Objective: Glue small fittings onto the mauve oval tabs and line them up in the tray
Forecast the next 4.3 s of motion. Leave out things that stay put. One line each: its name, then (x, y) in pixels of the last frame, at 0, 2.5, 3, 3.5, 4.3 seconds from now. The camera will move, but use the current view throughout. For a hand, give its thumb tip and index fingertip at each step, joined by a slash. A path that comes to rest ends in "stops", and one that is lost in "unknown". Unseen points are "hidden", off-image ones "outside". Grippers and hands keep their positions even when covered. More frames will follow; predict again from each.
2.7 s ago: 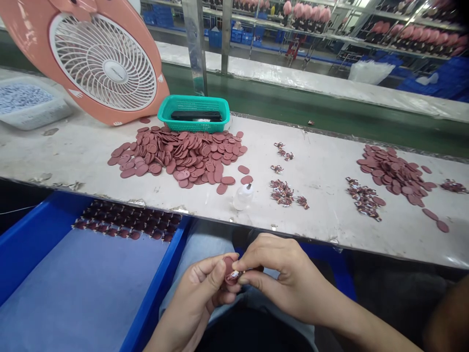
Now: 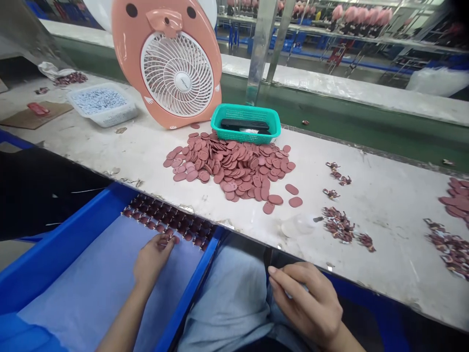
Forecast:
clear plastic glue bottle: (299, 226) outside hidden hidden outside
mauve oval tab: (164, 241) (182, 238) stops
small brown and white fitting: (169, 236) (184, 234) stops
left hand: (176, 237)/(170, 239) (258, 298)/(262, 275) (266, 297)/(265, 276) stops
right hand: (280, 278)/(271, 273) outside/(347, 316) unknown

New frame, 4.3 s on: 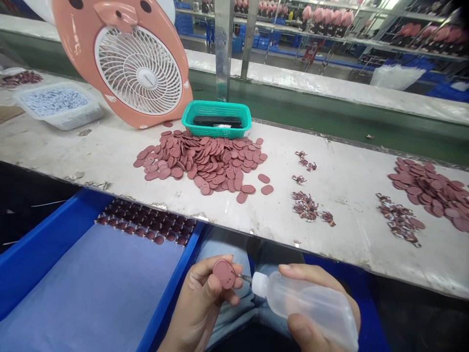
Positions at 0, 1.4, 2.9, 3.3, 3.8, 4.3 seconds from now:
clear plastic glue bottle: (308, 305) (289, 218) stops
mauve oval tab: (224, 275) (241, 252) (263, 281) (259, 282) stops
small brown and white fitting: (328, 218) (330, 217) (278, 284) (271, 288) (265, 290) (267, 295)
left hand: (221, 275)/(227, 259) (246, 251)/(239, 237) (267, 267)/(269, 286) (264, 268)/(264, 289) (262, 271)/(261, 285) (260, 272)/(262, 279)
right hand: (289, 322)/(287, 272) (336, 222)/(324, 214) (279, 283)/(270, 282) (274, 289)/(266, 287) (268, 291)/(261, 290) (269, 293)/(264, 294)

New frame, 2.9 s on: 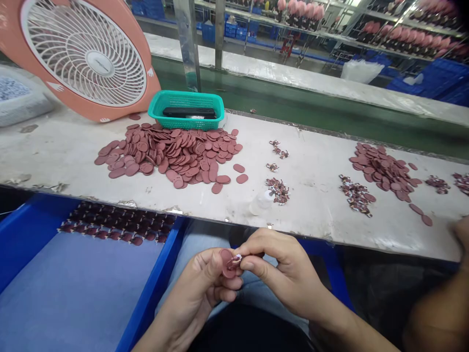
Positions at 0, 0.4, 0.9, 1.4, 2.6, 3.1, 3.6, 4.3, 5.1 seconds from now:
mauve oval tab: (227, 262) (223, 264) (222, 265) (223, 266) hidden hidden (180, 254) (182, 267) (141, 253)
small brown and white fitting: (235, 261) (228, 266) (224, 269) (226, 273) hidden hidden (179, 254) (181, 277) (135, 258)
small brown and white fitting: (253, 110) (253, 110) (253, 110) (253, 110) (253, 110) (303, 113) hidden hidden hidden
right hand: (241, 262)/(233, 262) (236, 267)/(229, 267) (231, 271)/(225, 270) (233, 272)/(228, 274) (326, 93)/(316, 100) (300, 116)/(304, 115) (245, 256)/(227, 246) (187, 278)/(173, 272) (170, 285)/(161, 283)

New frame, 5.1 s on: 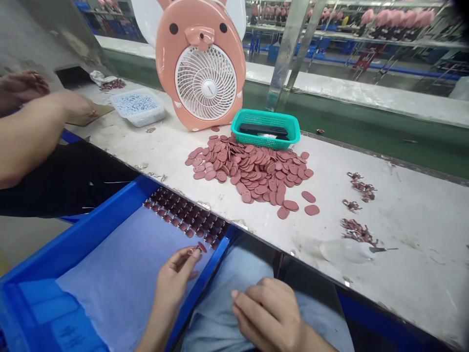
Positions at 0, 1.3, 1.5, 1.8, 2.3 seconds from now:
clear plastic glue bottle: (349, 251) (349, 251) (349, 251) (349, 253) (339, 285)
small brown and white fitting: (196, 250) (201, 235) stops
mauve oval tab: (283, 212) (283, 212) (283, 212) (287, 230) (295, 294)
left hand: (201, 248)/(199, 251) (194, 233)/(187, 235) (234, 228)/(233, 218) (292, 251)/(299, 233) (313, 323)/(309, 282)
right hand: (240, 300)/(234, 295) (333, 294)/(338, 290) (349, 269)/(395, 252) (335, 257)/(339, 242) (312, 282)/(304, 270)

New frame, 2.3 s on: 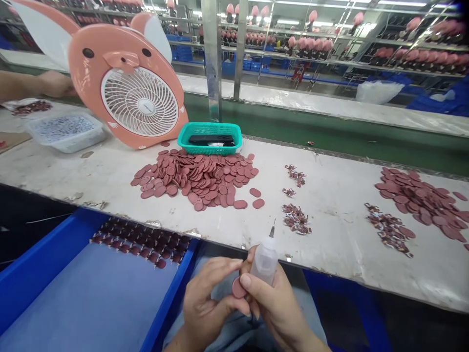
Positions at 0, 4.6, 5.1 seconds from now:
clear plastic glue bottle: (264, 266) (256, 219) (256, 219)
right hand: (243, 272)/(247, 262) (294, 157)/(296, 154) (314, 240)/(308, 241)

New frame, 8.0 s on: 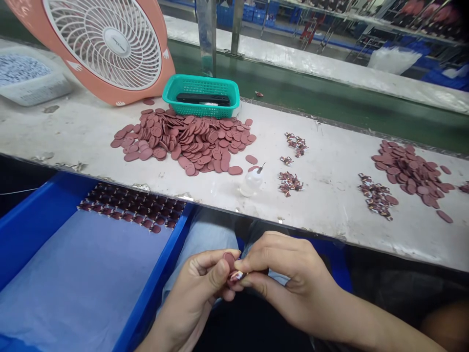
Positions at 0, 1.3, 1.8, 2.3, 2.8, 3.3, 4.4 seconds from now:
clear plastic glue bottle: (251, 183) (251, 183) (251, 183) (251, 183) (251, 183) (251, 183) (241, 223)
mauve oval tab: (230, 267) (207, 259) (181, 232) (151, 230) (162, 234) (160, 230) hidden
small brown and white fitting: (236, 278) (209, 264) (172, 243) (146, 235) (155, 238) hidden hidden
left hand: (233, 258)/(240, 258) (199, 248)/(224, 254) (180, 244)/(171, 246) (150, 231)/(148, 236) (161, 234)/(161, 236) (156, 221)/(154, 222) (217, 260)/(212, 235)
right hand: (244, 272)/(237, 277) (217, 268)/(205, 265) (185, 245)/(175, 237) (180, 263)/(176, 262) (206, 245)/(199, 243) (252, 214)/(257, 206) (217, 237)/(224, 221)

